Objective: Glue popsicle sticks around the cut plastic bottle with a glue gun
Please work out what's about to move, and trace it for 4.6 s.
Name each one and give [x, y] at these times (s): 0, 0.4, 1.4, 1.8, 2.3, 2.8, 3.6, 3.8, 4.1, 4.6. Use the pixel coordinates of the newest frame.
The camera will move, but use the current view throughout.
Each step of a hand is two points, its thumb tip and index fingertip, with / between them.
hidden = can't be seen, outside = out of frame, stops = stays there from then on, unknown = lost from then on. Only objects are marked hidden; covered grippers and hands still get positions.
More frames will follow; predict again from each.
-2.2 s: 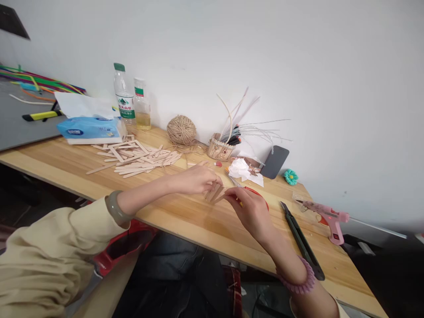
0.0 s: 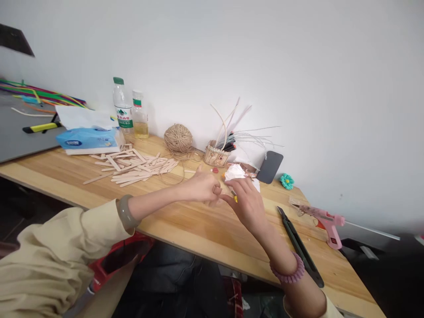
cut clear plastic bottle with popsicle sticks: [216, 192] [221, 175] [223, 174] [224, 174] [228, 177] [230, 177] [212, 196] stops
wooden popsicle stick: [219, 196] [219, 179] [219, 178] [223, 177] [226, 182] [226, 181] [213, 200] stops
left hand: [217, 192]/[212, 199] [223, 177]/[220, 175] [226, 179]/[222, 174] [225, 171]/[226, 174] [223, 165]/[230, 174] [229, 169]/[232, 171] [214, 199]/[213, 196] [211, 199]/[207, 201] [215, 203]/[203, 201] [215, 203]/[203, 203]
right hand: [223, 192]/[225, 188] [239, 181]/[237, 172] [239, 184]/[243, 179] [251, 180]/[243, 178] [243, 182]/[239, 176] [243, 184]/[242, 176] [215, 199]/[216, 194] [214, 200]/[217, 203] stops

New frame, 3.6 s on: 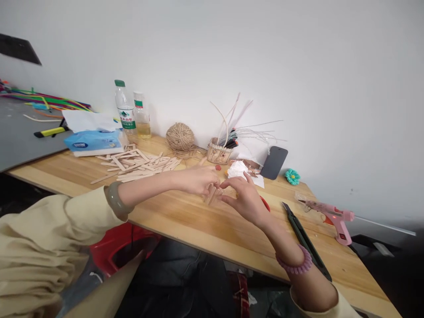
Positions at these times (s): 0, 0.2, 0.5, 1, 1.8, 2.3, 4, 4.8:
cut clear plastic bottle with popsicle sticks: [215, 193] [214, 193] [214, 193] [214, 193] [215, 191] [215, 191] [243, 219] [242, 223]
pink hot glue gun: [333, 216] [333, 216] [333, 216] [333, 216] [333, 216] [336, 219] hidden [344, 261]
wooden popsicle stick: [215, 197] [215, 198] [215, 197] [215, 197] [215, 197] [215, 197] [249, 221] [248, 226]
left hand: [216, 195]/[215, 192] [213, 195]/[209, 198] [217, 199]/[205, 198] [217, 200]/[206, 199] [194, 191]/[194, 161] [209, 194]/[211, 158] [243, 217]/[233, 210] [241, 222]/[234, 214]
right hand: [218, 196]/[218, 191] [217, 197]/[219, 199] [216, 200]/[218, 200] [215, 197]/[219, 200] [342, 231]/[346, 246] [327, 222]/[331, 223] unknown

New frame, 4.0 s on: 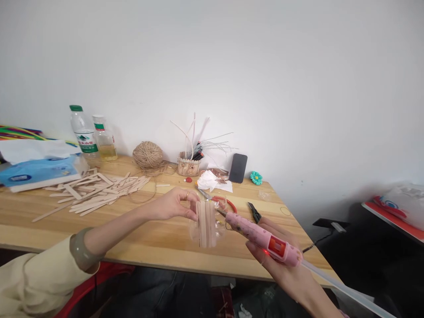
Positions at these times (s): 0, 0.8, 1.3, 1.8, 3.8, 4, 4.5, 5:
cut clear plastic bottle with popsicle sticks: [207, 223] [206, 228] [206, 229] [210, 219] [204, 206] [205, 210] [206, 210] [203, 203]
pink hot glue gun: hidden [257, 238] [257, 242] [262, 255] [265, 265] [262, 260] [260, 262] [261, 265]
wooden popsicle stick: [213, 224] [212, 230] [212, 231] [212, 226] [202, 207] [205, 213] [206, 215] [202, 206]
left hand: [200, 221]/[193, 217] [198, 226]/[193, 220] [199, 227]/[194, 222] [197, 224]/[195, 219] [188, 207]/[188, 204] [190, 211]/[186, 208] [190, 212]/[187, 209] [186, 204]/[188, 201]

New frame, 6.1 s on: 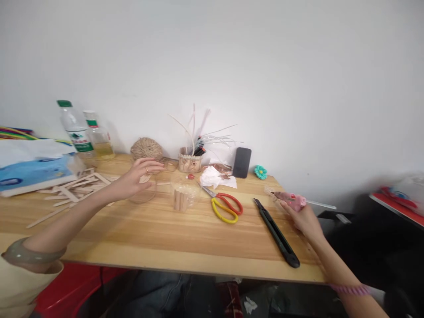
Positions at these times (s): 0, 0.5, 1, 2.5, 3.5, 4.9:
wooden popsicle stick: hidden hidden [119, 176] [191, 188] [185, 199] [182, 199]
left hand: [154, 181]/[162, 171] [117, 190]/[121, 190] [110, 177]/[115, 178] [176, 201]/[186, 188] [176, 192]/[181, 196] [179, 194]/[184, 195]

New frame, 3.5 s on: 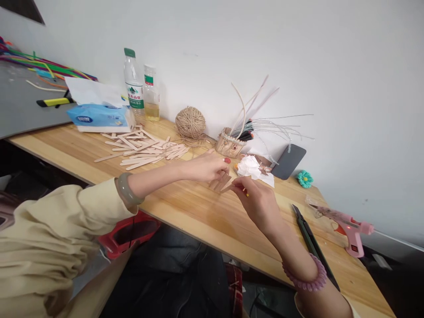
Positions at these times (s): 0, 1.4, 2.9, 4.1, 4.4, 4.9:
cut clear plastic bottle with popsicle sticks: [223, 181] [222, 178] [225, 177] [228, 174] [242, 156] [247, 159]
wooden popsicle stick: [223, 184] [221, 182] hidden hidden [235, 164] [238, 176]
wooden popsicle stick: [229, 184] [225, 183] [229, 180] [231, 174] [240, 158] [244, 171]
left hand: [220, 173]/[223, 179] [222, 176]/[226, 178] [227, 181]/[218, 181] [232, 177]/[224, 175] [241, 165]/[238, 161] [254, 172]/[246, 167]
right hand: [234, 184]/[233, 188] [235, 179]/[234, 182] [229, 183]/[234, 184] [235, 175]/[237, 163] [268, 169]/[270, 150] [258, 181]/[274, 152]

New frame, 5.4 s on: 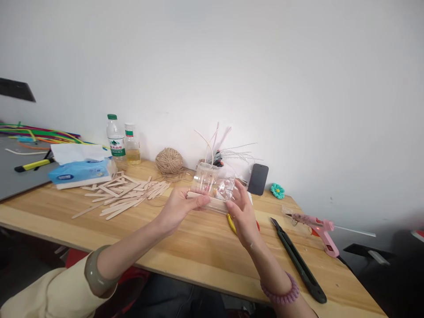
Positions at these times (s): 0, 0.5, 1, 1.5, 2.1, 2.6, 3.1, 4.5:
left hand: [213, 198]/[209, 196] [214, 199]/[209, 196] [203, 185]/[209, 188] [202, 188]/[210, 188] [200, 187]/[211, 187] [199, 191]/[212, 191] [208, 199]/[215, 191] [212, 201]/[210, 192]
right hand: [224, 199]/[231, 179] [225, 200]/[231, 178] [237, 185]/[226, 181] [225, 193]/[227, 192] [235, 193]/[238, 200] [223, 197]/[224, 183] [217, 200]/[230, 181] [239, 200]/[237, 197]

